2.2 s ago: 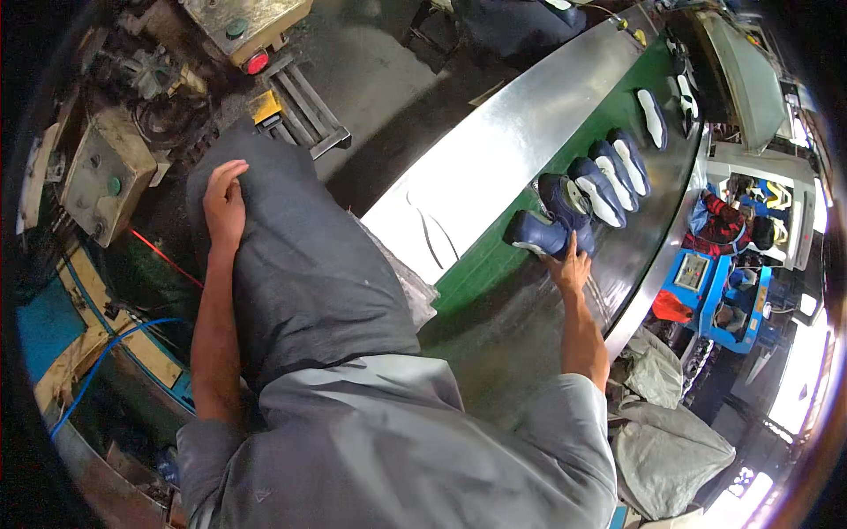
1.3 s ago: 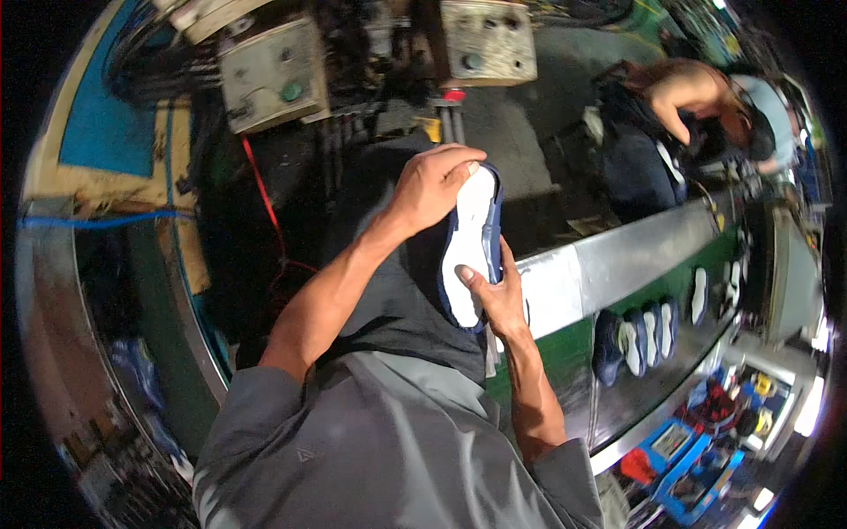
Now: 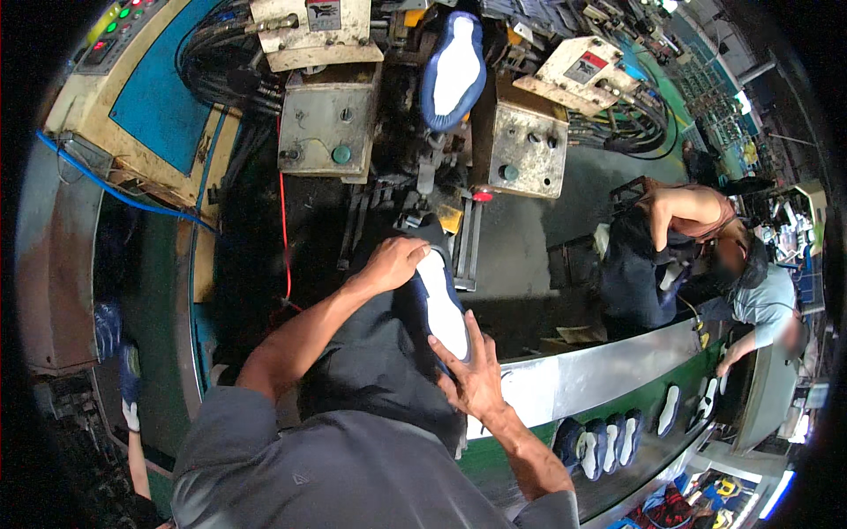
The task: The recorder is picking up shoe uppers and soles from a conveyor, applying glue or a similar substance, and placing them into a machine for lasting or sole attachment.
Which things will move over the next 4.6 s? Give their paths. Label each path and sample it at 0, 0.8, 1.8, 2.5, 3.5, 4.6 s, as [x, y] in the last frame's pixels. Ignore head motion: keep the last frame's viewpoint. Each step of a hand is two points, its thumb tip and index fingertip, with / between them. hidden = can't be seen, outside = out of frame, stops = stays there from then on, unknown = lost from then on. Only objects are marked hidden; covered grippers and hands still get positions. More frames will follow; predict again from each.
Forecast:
navy shoe with white insole: [453, 71] [376, 133] [370, 265] [399, 218] [137, 359] [137, 359]
navy shoe with white insole: [441, 304] [476, 62] [456, 47] hidden [470, 23] [470, 23]
left hand: [422, 244]/[419, 244] [331, 134]/[373, 119] [363, 272]/[357, 249] [382, 262]/[382, 228] [174, 325]/[168, 321] [487, 307]/[501, 294]
right hand: [445, 376]/[431, 341] [467, 124]/[463, 72] [438, 95]/[438, 55] [448, 24]/[452, 0] [507, 365]/[510, 355] [573, 449]/[568, 440]

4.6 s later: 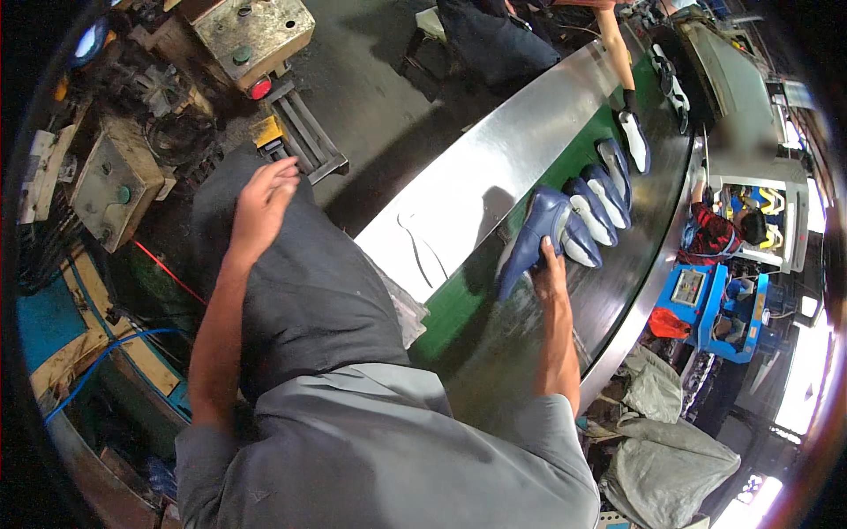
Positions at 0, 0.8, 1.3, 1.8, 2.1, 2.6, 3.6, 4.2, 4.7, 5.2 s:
navy shoe with white insole: [532, 241] [252, 270] [211, 249] [273, 222] [275, 230] [269, 229] [267, 227] [266, 232] [263, 231] [268, 224]
metal lasting pliers: [421, 247] [421, 247] [421, 247] [417, 230] [431, 245] [265, 265] [255, 235] [242, 217] [259, 263] [383, 237]
left hand: [290, 186]/[295, 161] [204, 217]/[203, 199] [210, 272]/[188, 234] [263, 270]/[242, 243] [251, 265]/[244, 244] [278, 278]/[250, 252] [265, 258]/[247, 238] [268, 259]/[249, 236] [282, 277]/[246, 234] [273, 284]/[245, 231]
right hand: [546, 239]/[537, 231] [265, 281]/[278, 221] [271, 255]/[233, 209] [418, 244]/[439, 217] [438, 238]/[434, 230] [308, 266]/[315, 254] [310, 237]/[296, 209] [301, 204]/[302, 191] [314, 237]/[313, 225] [412, 251]/[417, 238]

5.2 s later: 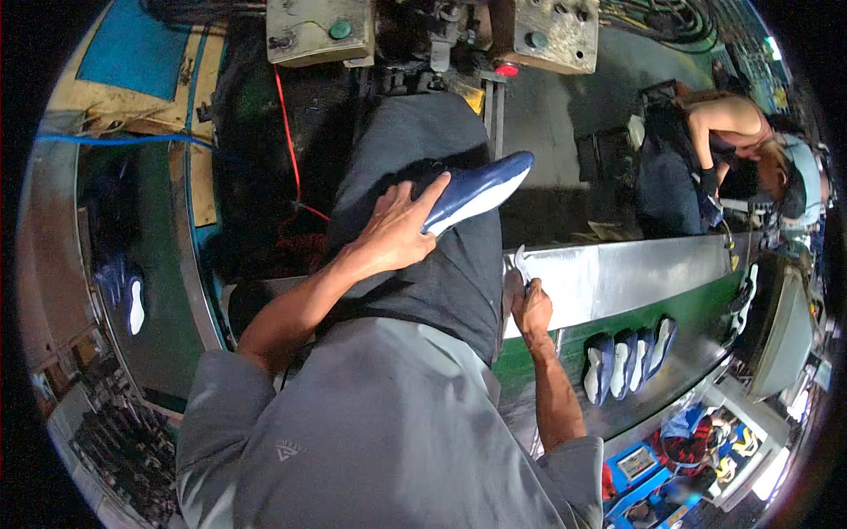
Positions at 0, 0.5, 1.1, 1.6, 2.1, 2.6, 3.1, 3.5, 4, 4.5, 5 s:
navy shoe with white insole: outside outside outside outside outside outside outside [318, 108] [334, 147] [354, 97] outside
navy shoe with white insole: [474, 193] [510, 211] [489, 221] [444, 175] [395, 157] [544, 99] outside outside outside outside outside
metal lasting pliers: [520, 271] [525, 286] [532, 306] stops
left hand: [426, 236]/[442, 176] [486, 267]/[538, 200] [484, 261]/[528, 201] [430, 113]/[430, 73] [363, 105]/[366, 101] outside outside [270, 97]/[336, 97] [305, 137]/[358, 141] [337, 130]/[367, 131] [382, 75]/[374, 57]
right hand: [519, 294]/[529, 287] [481, 227]/[539, 188] [457, 216]/[495, 183] [437, 217]/[481, 145] [409, 239]/[382, 189] [515, 183]/[532, 132] outside outside outside outside outside

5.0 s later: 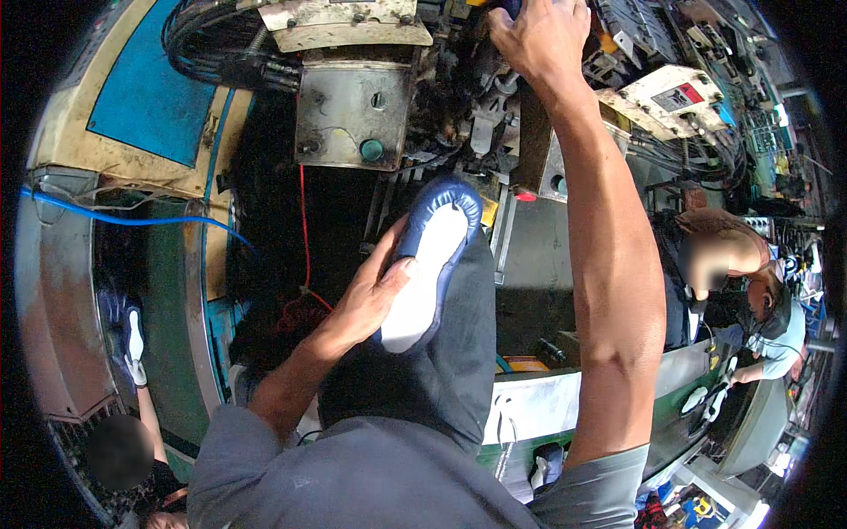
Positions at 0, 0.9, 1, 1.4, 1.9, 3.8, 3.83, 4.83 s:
navy shoe with white insole: [429, 264] [302, 326] [243, 328] [145, 350] stops
navy shoe with white insole: [513, 11] outside stops
navy shoe with white insole: [563, 479] [563, 479] [563, 479] [563, 479] [544, 469] [487, 414] [486, 412] [421, 324]
left hand: [413, 262]/[407, 221] [306, 328]/[284, 291] [242, 337]/[218, 314] [206, 293]/[200, 284] [514, 318]/[521, 311] [471, 416]/[493, 356] [471, 415]/[492, 351] [401, 249]/[408, 241]
right hand: [507, 16]/outside [467, 276]/[469, 254] [490, 282]/[487, 271] [542, 359]/[538, 352] [539, 482]/[562, 477] [459, 371]/[522, 344] [460, 371]/[523, 344] [438, 378]/[411, 346]

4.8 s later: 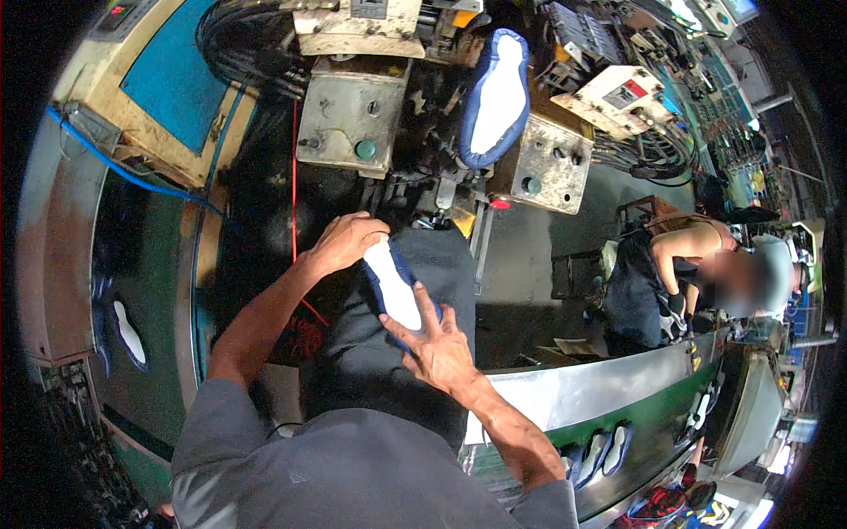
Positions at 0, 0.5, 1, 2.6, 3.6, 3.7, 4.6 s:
navy shoe with white insole: [495, 99] [490, 102] [383, 169] [417, 221] hidden hidden hidden
navy shoe with white insole: [394, 288] [528, 247] [510, 70] [501, 94] stops
left hand: [379, 236]/[385, 230] [487, 81]/[480, 78] [338, 173]/[375, 163] [405, 244]/[393, 196] [223, 266]/[219, 252] [241, 253]/[240, 239] [487, 334]/[494, 330]
right hand: [411, 356]/[385, 319] [499, 321]/[512, 276] [489, 132]/[496, 82] [476, 79]/[495, 51] [519, 345]/[517, 336] [516, 348]/[515, 339] [498, 474]/[523, 482]

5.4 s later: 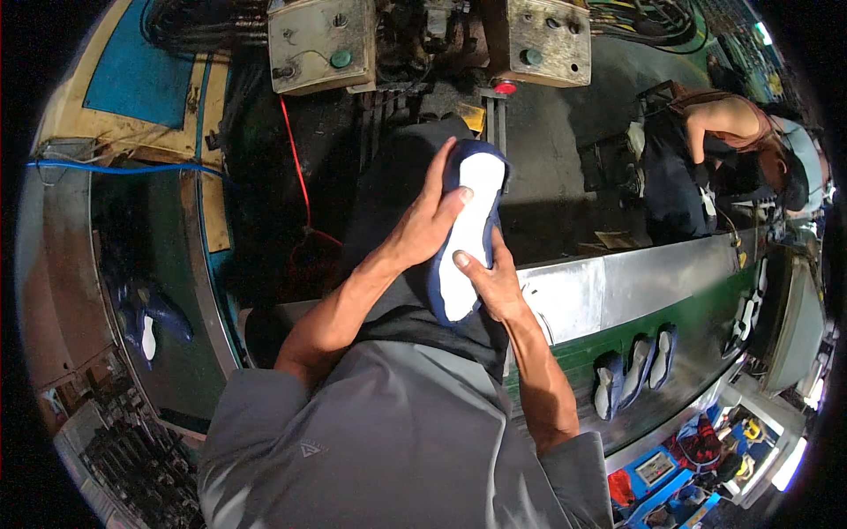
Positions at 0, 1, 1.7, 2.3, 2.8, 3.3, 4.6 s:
navy shoe with white insole: outside outside outside outside outside outside [365, 164]
navy shoe with white insole: [467, 231] [460, 239] [437, 219] [428, 202] [406, 200] [547, 105] outside
left hand: [465, 187]/[453, 144] [468, 223]/[453, 164] [397, 249]/[419, 153] [404, 181]/[393, 131] [368, 151]/[370, 146] outside [331, 142]/[380, 153]
right hand: [457, 255]/[472, 220] [508, 199]/[489, 178] [444, 277]/[500, 208] [441, 254]/[469, 172] [440, 273]/[398, 239] [530, 185]/[537, 129] outside

